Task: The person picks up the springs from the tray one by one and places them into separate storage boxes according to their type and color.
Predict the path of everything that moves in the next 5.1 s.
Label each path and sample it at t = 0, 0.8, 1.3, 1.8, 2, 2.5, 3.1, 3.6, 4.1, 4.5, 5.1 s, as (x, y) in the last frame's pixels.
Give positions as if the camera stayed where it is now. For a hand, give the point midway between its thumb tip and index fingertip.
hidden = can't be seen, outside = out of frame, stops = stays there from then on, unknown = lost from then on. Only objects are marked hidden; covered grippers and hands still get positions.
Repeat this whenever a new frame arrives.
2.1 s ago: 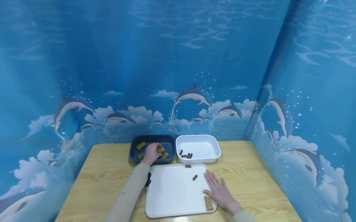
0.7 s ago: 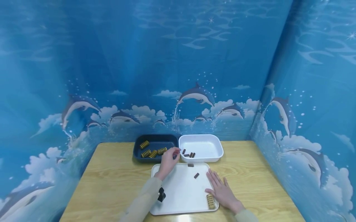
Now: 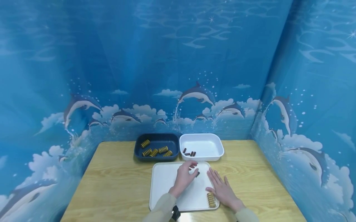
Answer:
small brown spring: (197, 175) (197, 175) (197, 174) (197, 174) (197, 171) (195, 160) (189, 146) (192, 149) (195, 152) (198, 155) (198, 155)
left hand: (197, 167) (199, 177) (198, 175) (199, 174) (199, 172) (197, 160) (191, 146) (190, 150) (190, 152) (194, 147) (193, 150)

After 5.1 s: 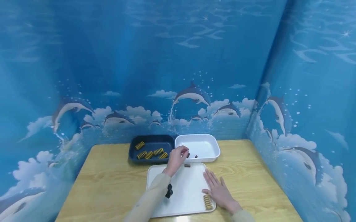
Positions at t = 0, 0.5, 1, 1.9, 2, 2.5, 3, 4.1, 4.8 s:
small brown spring: (187, 165) (187, 165) (187, 165) (189, 169) (190, 169) (190, 168) (192, 165) (190, 153) (190, 151)
left hand: (188, 151) (189, 159) (190, 166) (192, 171) (192, 172) (193, 170) (195, 166) (191, 153) (191, 150)

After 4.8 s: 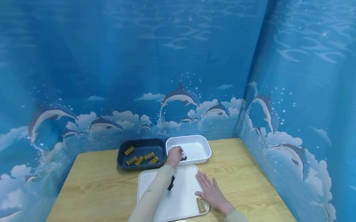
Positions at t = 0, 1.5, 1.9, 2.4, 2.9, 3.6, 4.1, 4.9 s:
large yellow spring: (201, 205) (201, 205) (200, 202) (194, 199) (193, 196) (180, 185) (168, 173) (143, 151)
left hand: (183, 153) (198, 189) (202, 200) (194, 200) (193, 198) (182, 185) (170, 172) (145, 151)

